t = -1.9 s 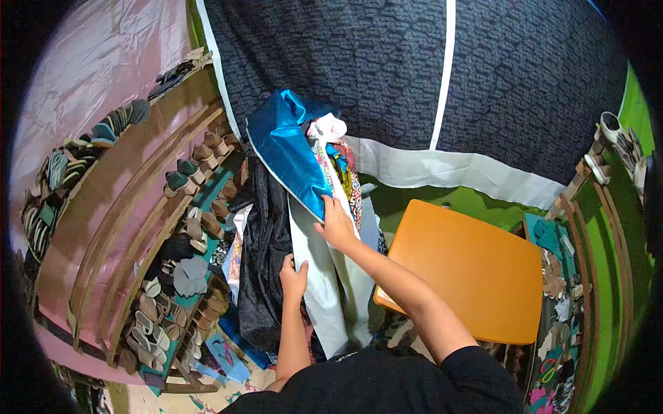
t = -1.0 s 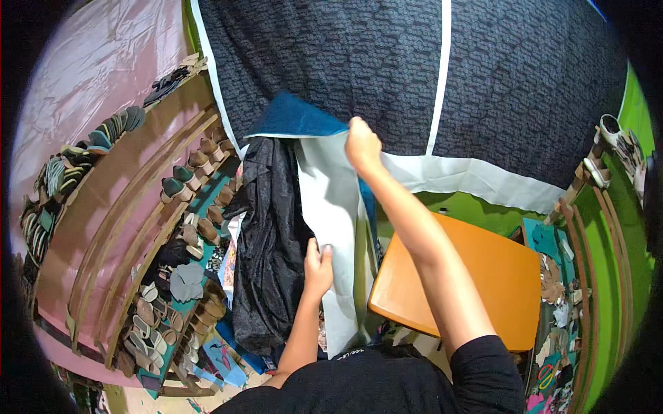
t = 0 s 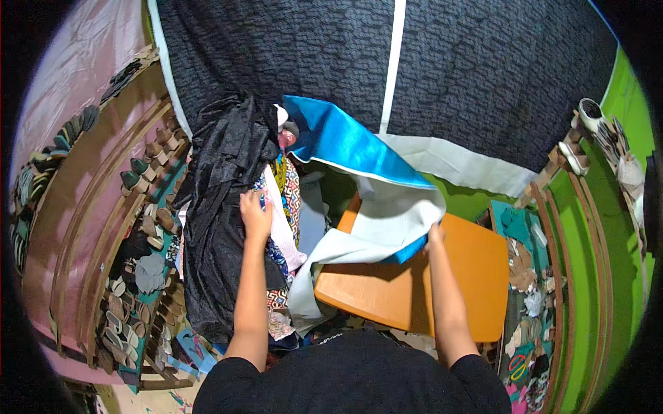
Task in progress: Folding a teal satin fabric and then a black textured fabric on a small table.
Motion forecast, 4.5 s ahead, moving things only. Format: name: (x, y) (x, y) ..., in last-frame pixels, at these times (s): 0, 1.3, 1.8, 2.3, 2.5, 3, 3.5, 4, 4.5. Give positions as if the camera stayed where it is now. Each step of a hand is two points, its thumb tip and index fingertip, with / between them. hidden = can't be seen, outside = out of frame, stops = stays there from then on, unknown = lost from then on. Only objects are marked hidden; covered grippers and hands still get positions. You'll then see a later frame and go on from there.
teal satin fabric with white backing: (378, 207) (421, 277) (445, 275) (434, 263) (414, 267) (417, 280) (416, 272) (414, 264) (417, 237)
left hand: (272, 206)/(263, 195) (401, 310)/(393, 300) (412, 317)/(413, 314) (388, 295)/(392, 291) (380, 303)/(378, 297) (354, 317)/(350, 314) (411, 281)/(411, 257) (412, 289)/(410, 260) (409, 284)/(399, 255)
right hand: (431, 217)/(427, 220) (441, 270)/(452, 258) (428, 223)/(437, 220) (506, 241)/(502, 244) (461, 271)/(460, 272) (473, 280)/(474, 286) (452, 288)/(452, 281) (411, 230)/(418, 215) (458, 178)/(459, 183)

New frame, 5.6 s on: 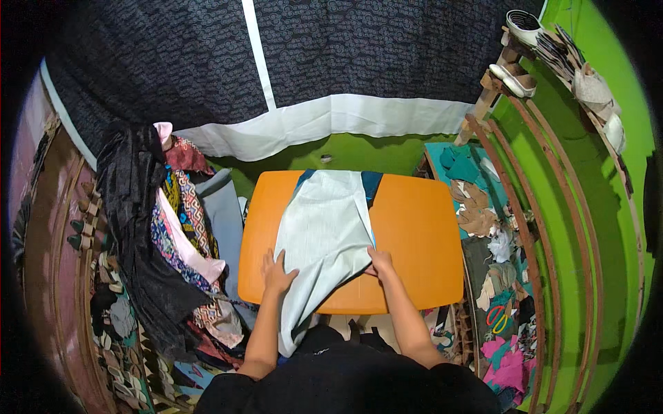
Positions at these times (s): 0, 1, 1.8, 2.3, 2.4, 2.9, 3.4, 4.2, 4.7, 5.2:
teal satin fabric with white backing: (324, 236) (355, 283) (329, 321) (337, 351) (345, 328) (339, 318) (336, 276) (340, 247) (345, 242) (351, 242)
left hand: (298, 271)/(281, 250) (301, 329)/(302, 324) (276, 355)/(281, 349) (249, 379)/(267, 358) (280, 380)/(286, 365) (281, 350)/(277, 342) (294, 324)/(286, 319) (360, 290)/(351, 264) (362, 280)/(357, 259) (340, 204)/(334, 184)
right hand: (368, 246)/(366, 254) (417, 273)/(408, 267) (420, 345)/(413, 337) (435, 367)/(411, 351) (397, 362)/(394, 350) (394, 364)/(395, 361) (395, 289)/(412, 273) (393, 260)/(397, 239) (367, 250)/(374, 230) (367, 258)/(374, 237)

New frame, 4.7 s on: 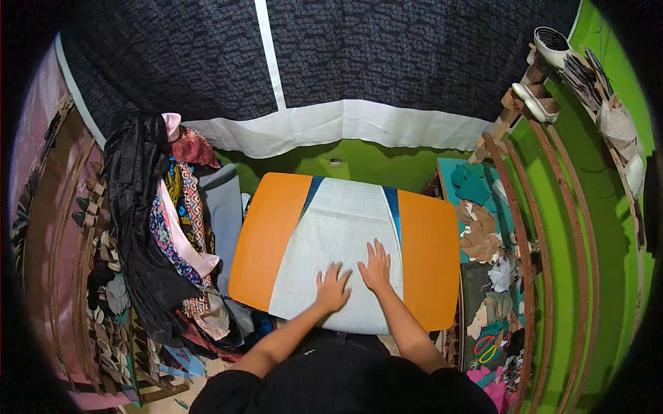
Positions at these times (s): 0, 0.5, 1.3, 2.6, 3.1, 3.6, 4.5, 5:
teal satin fabric with white backing: (340, 254) (347, 254) (340, 249) (352, 248) (347, 251) (342, 256) (346, 262) (339, 272)
left hand: (352, 294)/(351, 272) (341, 213)/(337, 193) (304, 180)/(301, 177) (349, 232)/(348, 211) (347, 215)/(340, 196) (325, 311)/(319, 291) (287, 322)/(271, 306) (280, 354)/(277, 341)
right hand: (362, 264)/(371, 245) (361, 272)/(370, 252) (361, 274)/(370, 254) (415, 197)/(427, 193) (377, 294)/(393, 277) (378, 269)/(392, 252) (392, 322)/(404, 325) (369, 353)/(374, 352)

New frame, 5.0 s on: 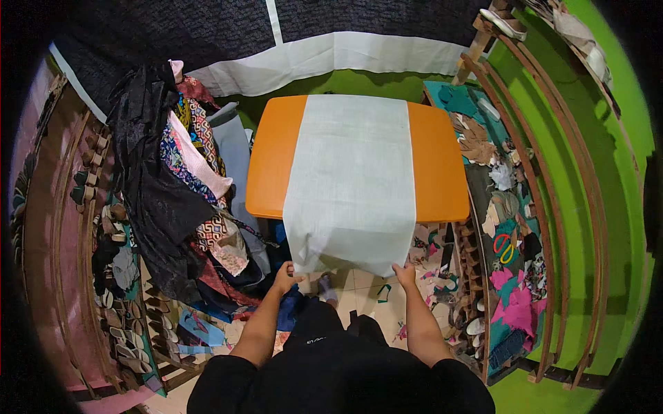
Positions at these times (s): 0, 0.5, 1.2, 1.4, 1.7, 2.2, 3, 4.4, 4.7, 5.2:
teal satin fabric with white backing: (352, 181) (359, 225) (366, 260) (369, 273) (388, 308) (393, 311) (354, 194) (356, 190) (357, 174) (357, 167)
left hand: (304, 280)/(299, 266) (314, 309)/(310, 302) (327, 364)/(318, 349) (323, 359)/(318, 345) (314, 365)/(318, 345) (325, 368)/(327, 364) (314, 215)/(335, 225) (350, 234)/(362, 220) (351, 209)/(359, 193) (349, 205)/(354, 185)
right hand: (394, 265)/(398, 265) (404, 292)/(403, 289) (413, 347)/(415, 334) (426, 335)/(430, 326) (479, 329)/(468, 316) (499, 301)/(496, 295) (407, 287)/(409, 263) (399, 232)/(413, 219) (389, 230)/(404, 218) (384, 204)/(397, 193)

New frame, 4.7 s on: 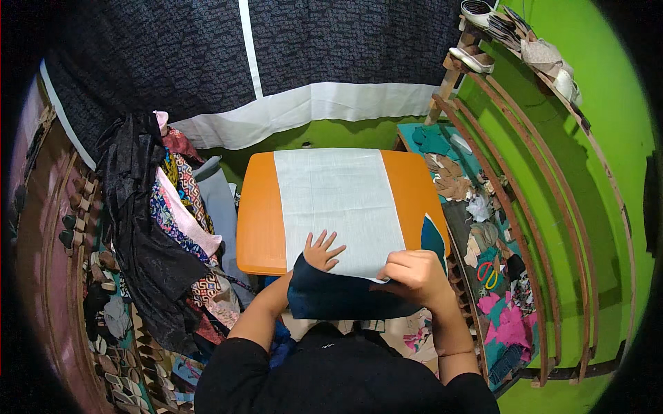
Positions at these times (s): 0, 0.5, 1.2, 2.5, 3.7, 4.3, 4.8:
teal satin fabric with white backing: (344, 233) (343, 225) (351, 227) (344, 224) (348, 208) (346, 199) (345, 209)
left hand: (339, 261)/(345, 246) (337, 257)/(340, 238) (322, 259)/(324, 242) (309, 234)/(304, 231) (310, 239)/(302, 231) (307, 238)/(303, 223) (308, 245)/(304, 231)
right hand: (379, 287)/(391, 277) (372, 265)/(384, 255) (371, 242)/(382, 232) (373, 188)/(377, 186) (373, 163)/(381, 157) (359, 146)/(368, 140) (353, 164)/(358, 157)

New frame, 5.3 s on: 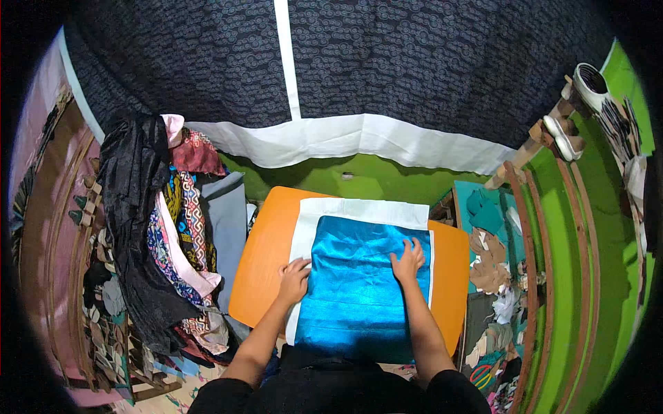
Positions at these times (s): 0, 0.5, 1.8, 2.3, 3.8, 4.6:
teal satin fabric with white backing: (360, 285) (360, 287) (360, 278) (362, 279) (367, 281) (375, 279)
left hand: (307, 277)/(309, 271) (334, 251)/(338, 233) (326, 239)/(339, 233) (311, 234)/(311, 225) (369, 271)/(367, 250) (372, 233)/(367, 214)
right hand: (392, 255)/(405, 239) (383, 240)/(387, 230) (381, 214)/(385, 207) (381, 215)/(385, 209) (375, 310)/(389, 291) (423, 335)/(434, 332)

